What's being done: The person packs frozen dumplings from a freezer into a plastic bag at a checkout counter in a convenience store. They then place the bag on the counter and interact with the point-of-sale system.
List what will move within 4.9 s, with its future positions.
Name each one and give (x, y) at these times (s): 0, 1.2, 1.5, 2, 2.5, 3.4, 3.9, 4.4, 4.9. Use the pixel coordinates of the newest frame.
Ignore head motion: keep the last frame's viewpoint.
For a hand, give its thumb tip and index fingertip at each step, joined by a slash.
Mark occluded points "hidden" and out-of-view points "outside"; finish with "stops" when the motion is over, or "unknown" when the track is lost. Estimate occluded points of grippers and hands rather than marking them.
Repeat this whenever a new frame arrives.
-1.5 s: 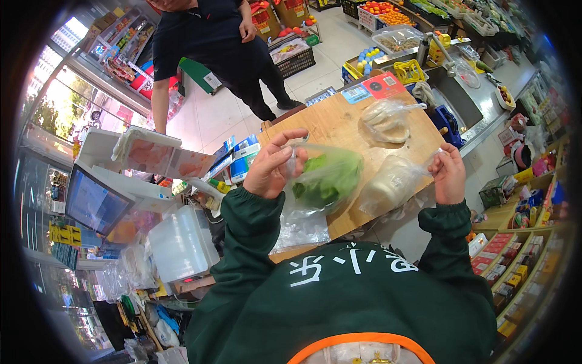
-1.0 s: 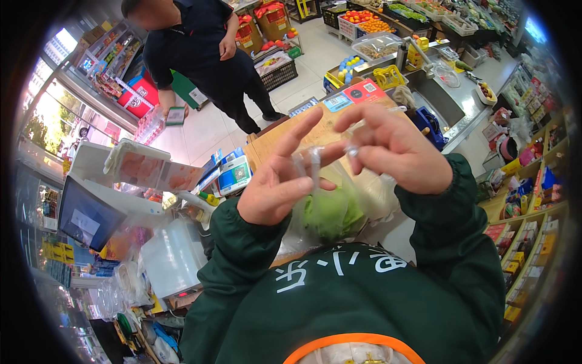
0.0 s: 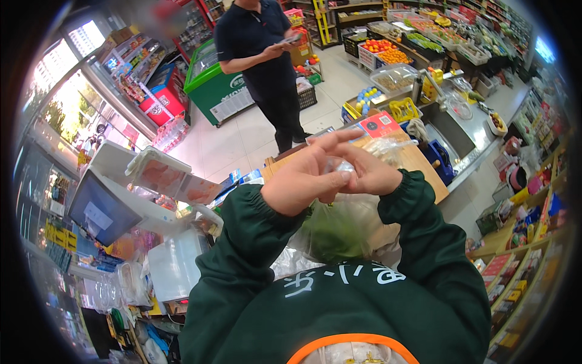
plastic bag of leafy greens: (336, 232) (271, 133) (266, 142) (246, 82) (246, 82) (246, 82) (246, 82) (246, 82) hidden
plastic bag of white noodles: (382, 232) (311, 119) (301, 121) (280, 80) (280, 80) hidden hidden hidden hidden
clear plastic bag of small flatbreads: (387, 150) (387, 150) (387, 150) (387, 150) (376, 155) (406, 234) (400, 222) (396, 221) (385, 218)
left hand: (350, 178)/(358, 142) (279, 86)/(272, 83) (265, 81)/(262, 82) (218, 116)/(204, 102) (282, 227)/(280, 215) (339, 238)/(344, 231) (354, 235)/(359, 228) (389, 221)/(389, 213) (375, 215)/(374, 215)
right hand: (332, 187)/(320, 154) (297, 84)/(290, 80) (289, 80)/(282, 78) (321, 101)/(318, 91) (399, 161)/(397, 158) (425, 199)/(424, 208) (432, 188)/(428, 194) (427, 193)/(422, 195) (420, 194)/(412, 197)

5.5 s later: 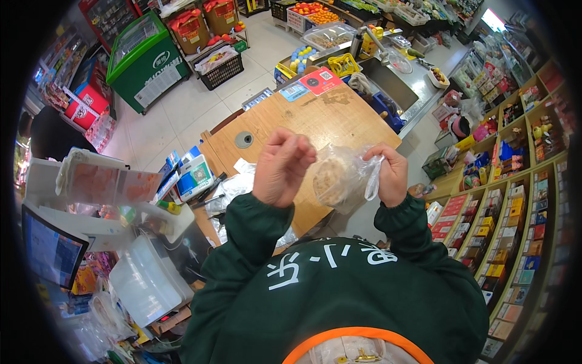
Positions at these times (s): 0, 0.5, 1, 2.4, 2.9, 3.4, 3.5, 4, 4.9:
clear plastic bag of small flatbreads: (339, 178) (359, 167) (406, 148) (477, 143) (486, 117) (474, 72) (472, 68) (457, 47) (374, 3)
left hand: (292, 138)/(291, 144) (230, 245)/(228, 249) (280, 277)/(281, 270) (443, 130)/(439, 130) (455, 98)/(454, 96) (450, 89)/(445, 89) (451, 84)/(447, 85) (439, 56)/(436, 56) (375, 23)/(371, 25)
right hand: (381, 160)/(368, 159) (397, 147)/(386, 145) (442, 137)/(435, 135) (491, 142)/(489, 141) (494, 111)/(492, 110) (481, 71)/(480, 72) (479, 65)/(478, 65) (459, 43)/(458, 44) outside

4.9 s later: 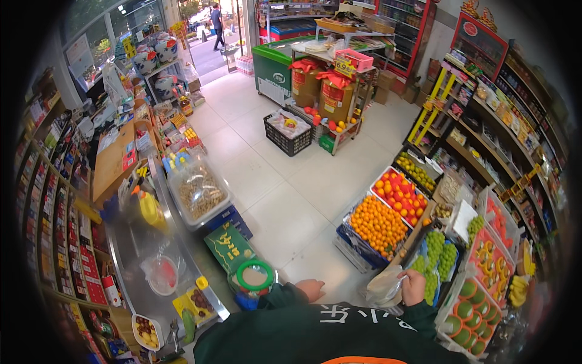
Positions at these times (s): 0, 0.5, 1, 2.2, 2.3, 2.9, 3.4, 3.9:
clear plastic bag of small flatbreads: (386, 288) (358, 168) (316, 108) (289, 87) (288, 86) (245, 90) (229, 84) (221, 64)
clear plastic flatbread bag: hidden hidden (325, 36) (336, 58) (336, 59) (317, 44) (287, 42) (275, 42)
stack of round flatbreads: hidden hidden hidden (337, 66) (338, 67) (315, 47) (286, 45) (276, 47)
left hand: (324, 294)/(320, 287) (291, 229)/(290, 229) (292, 149)/(291, 146) (282, 84)/(282, 85) (281, 83)/(282, 84) (241, 89)/(242, 88) (223, 82)/(222, 82) (220, 61)/(219, 63)
right hand: (406, 280)/(400, 279) (361, 160)/(357, 160) (324, 103)/(321, 105) (340, 55)/(343, 55) (340, 55)/(343, 56) (328, 34)/(324, 33) (297, 33)/(295, 33) (288, 38)/(285, 38)

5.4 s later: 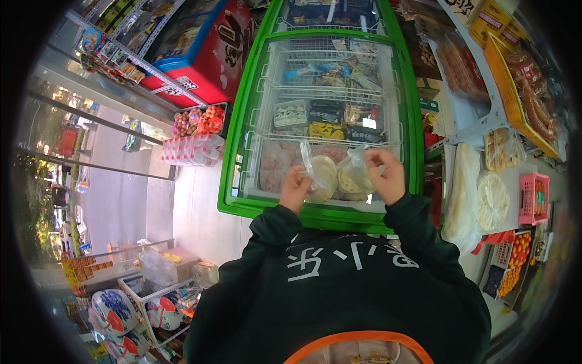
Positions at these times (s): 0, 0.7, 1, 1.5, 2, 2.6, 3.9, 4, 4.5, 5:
clear plastic bag of small flatbreads: (319, 177) (309, 185) (308, 187) (309, 187) (306, 182) (304, 182) (301, 176) (299, 176) (304, 179) (292, 163)
left hand: (309, 180)/(306, 168) (311, 179)/(313, 175) (307, 194)/(308, 195) (300, 194)/(304, 185) (297, 185)/(297, 182) (297, 194)/(305, 180) (282, 177)/(286, 154) (278, 169)/(281, 154) (271, 165)/(277, 160) (328, 165)/(335, 159)
right hand: (370, 167)/(366, 158) (319, 168)/(319, 165) (324, 166)/(324, 163) (325, 183)/(320, 179) (325, 182)/(323, 177) (323, 183)/(319, 181) (341, 210)/(340, 209) (341, 213)/(342, 211) (362, 197)/(368, 191) (364, 161)/(367, 157)

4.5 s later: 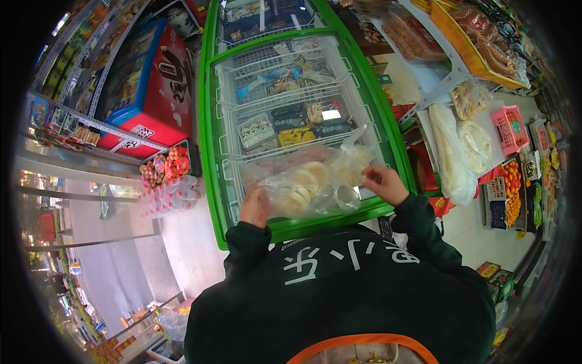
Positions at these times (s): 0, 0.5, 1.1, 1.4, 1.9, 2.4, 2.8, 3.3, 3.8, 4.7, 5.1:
clear plastic bag of small flatbreads: (297, 189) (297, 176) stops
clear plastic flatbread bag: (351, 163) (343, 166) (350, 174) (355, 173) (361, 165) (357, 172) (360, 164) (362, 163) (355, 169) (360, 172) (358, 166)
stack of round flatbreads: (351, 167) (342, 169) (350, 169) (355, 169) (363, 169) (361, 171) (360, 172) (361, 168) (361, 168) (358, 168) (352, 165)
left hand: (260, 187)/(263, 181) (317, 168)/(322, 159) (347, 159)/(348, 156) (352, 166)/(352, 164) (335, 183)/(342, 182) (347, 171)/(347, 159) (339, 168)/(338, 158) (327, 166)/(330, 163) (322, 183)/(325, 190) (334, 192)/(334, 194) (378, 180)/(379, 186)
right hand: (360, 187)/(363, 180) (348, 153)/(350, 148) (358, 159)/(360, 156) (364, 155)/(363, 155) (380, 159)/(378, 154) (368, 162)/(368, 161) (384, 158)/(385, 153) (399, 156)/(402, 155) (354, 185)/(357, 185) (355, 177)/(359, 177) (355, 183)/(356, 176)

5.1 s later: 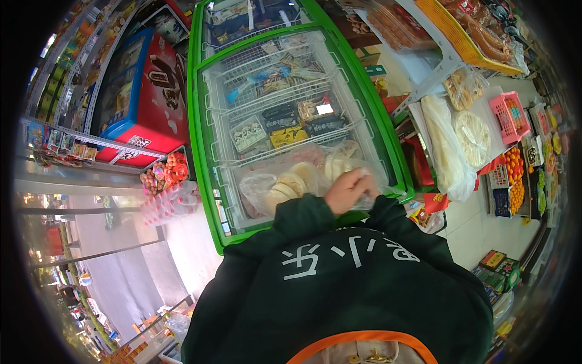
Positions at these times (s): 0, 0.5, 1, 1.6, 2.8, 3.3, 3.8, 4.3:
clear plastic bag of small flatbreads: (288, 187) (288, 187) (288, 187) (288, 187) (292, 192) (276, 206) (278, 196) (273, 207)
clear plastic flatbread bag: (347, 167) (356, 177) (348, 182) (370, 180) (313, 108) stops
stack of round flatbreads: (340, 167) (346, 175) (343, 177) (350, 179) (316, 158) (265, 179) (265, 206) (268, 213)
left hand: (368, 181)/(369, 187) (406, 211)/(400, 219) (382, 209)/(380, 207) (324, 180)/(325, 175) (274, 190)/(266, 181) (253, 211)/(252, 216) (256, 220)/(259, 199) (242, 224)/(252, 203)
right hand: (348, 182)/(349, 175) (354, 193)/(350, 187) (351, 188)/(350, 177) (379, 182)/(372, 155) (356, 151)/(339, 133) (293, 183)/(294, 148) (271, 212)/(270, 184) (279, 207)/(278, 189)

